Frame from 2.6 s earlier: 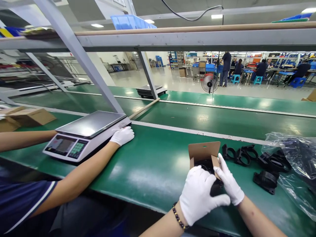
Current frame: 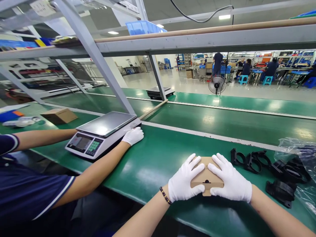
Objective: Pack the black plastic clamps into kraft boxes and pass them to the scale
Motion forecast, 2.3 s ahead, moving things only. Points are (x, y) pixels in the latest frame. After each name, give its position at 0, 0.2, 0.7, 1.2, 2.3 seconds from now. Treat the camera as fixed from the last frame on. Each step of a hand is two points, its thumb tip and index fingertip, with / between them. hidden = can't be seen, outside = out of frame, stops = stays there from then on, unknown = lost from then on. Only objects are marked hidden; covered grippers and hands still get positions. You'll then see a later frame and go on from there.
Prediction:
left hand: (202, 190)/(204, 166) (201, 185)/(203, 164) (197, 174)/(203, 167) (199, 175)/(198, 161) (199, 173)/(195, 158)
right hand: (212, 193)/(209, 167) (213, 184)/(210, 169) (211, 187)/(209, 170) (215, 186)/(211, 178) (211, 181)/(212, 168)

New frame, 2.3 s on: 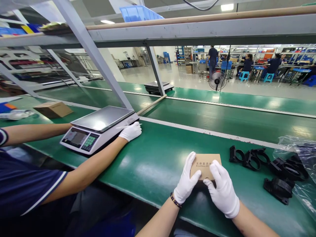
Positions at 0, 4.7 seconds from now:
left hand: (198, 170)/(193, 154) (229, 153)/(225, 144)
right hand: (209, 178)/(211, 166) (235, 148)/(228, 148)

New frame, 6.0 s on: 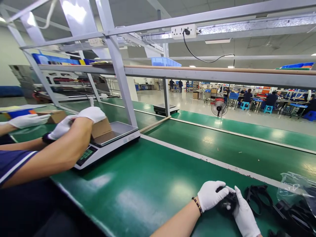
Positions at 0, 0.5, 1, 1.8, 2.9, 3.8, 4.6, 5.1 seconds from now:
black plastic clamp: (228, 202) (232, 201) (226, 200) (225, 197) (227, 196) (235, 211) stops
black plastic clamp: hidden hidden hidden hidden hidden (227, 186) (230, 177) (230, 176)
black plastic clamp: (259, 198) (259, 198) (259, 198) (259, 198) (254, 196) (263, 189) (248, 189) (247, 182)
left hand: (228, 191)/(228, 187) (228, 190)/(226, 191) (224, 187)/(225, 184) (218, 188)/(222, 186) (220, 185)/(225, 185) (225, 188)/(228, 177) (220, 189)/(228, 179) (222, 191)/(230, 180)

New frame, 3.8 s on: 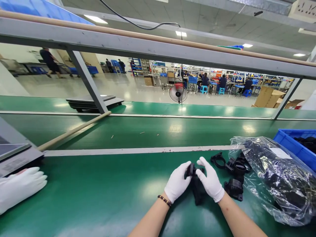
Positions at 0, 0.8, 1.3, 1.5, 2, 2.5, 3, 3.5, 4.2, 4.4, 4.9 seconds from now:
black plastic clamp: (190, 171) (192, 161) (192, 161) (193, 161) stops
black plastic clamp: (218, 161) (207, 165) (207, 160) (212, 158) (216, 155) (215, 151) (209, 158) stops
black plastic clamp: (234, 189) (234, 189) (234, 189) (234, 189) (234, 189) (234, 189) (230, 191) (224, 183) (215, 175) stops
black plastic clamp: hidden hidden hidden hidden hidden hidden (237, 164) (237, 164) (237, 164) (237, 164) (242, 168)
right hand: (200, 169)/(201, 159) (212, 161)/(207, 156) (204, 164)/(204, 156) (206, 168)/(209, 161) (217, 164)/(216, 160) (210, 161)/(212, 156) (232, 176)/(229, 171) (225, 180)/(226, 179) (215, 179)/(216, 181) (224, 171)/(224, 166) (245, 160)/(249, 162)

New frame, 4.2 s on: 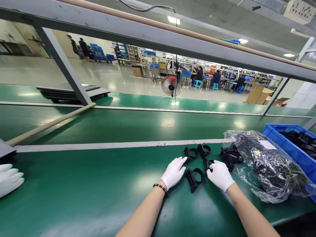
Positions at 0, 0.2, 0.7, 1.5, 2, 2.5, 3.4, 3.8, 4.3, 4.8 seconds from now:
black plastic clamp: (230, 156) (230, 156) (233, 159) (229, 185) (229, 185) (229, 185) (229, 185) (229, 185) (229, 185) (219, 185)
black plastic clamp: hidden hidden (228, 142) (237, 155) (217, 144) (213, 148) (212, 146) stops
right hand: (209, 169)/(210, 172) (218, 162)/(217, 158) (237, 152)/(240, 153) (244, 149)/(238, 152) (216, 139)/(218, 139) (212, 141)/(214, 142) (215, 146)/(216, 144) (224, 154)/(226, 152) (226, 159)/(226, 158) (215, 193)/(213, 186)

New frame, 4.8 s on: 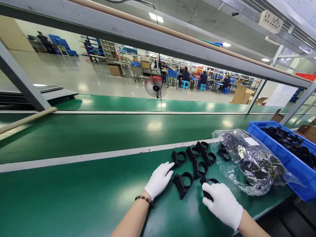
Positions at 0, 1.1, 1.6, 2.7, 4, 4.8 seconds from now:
black plastic clamp: (209, 187) (201, 196) stops
black plastic clamp: (224, 153) (230, 178) (217, 182) stops
black plastic clamp: hidden hidden hidden (225, 156) (219, 153) (223, 165)
right hand: (205, 197)/(203, 190) (221, 167)/(222, 169) (218, 177)/(217, 173) (224, 154)/(226, 153) (220, 150)/(222, 146) (221, 162)/(223, 161)

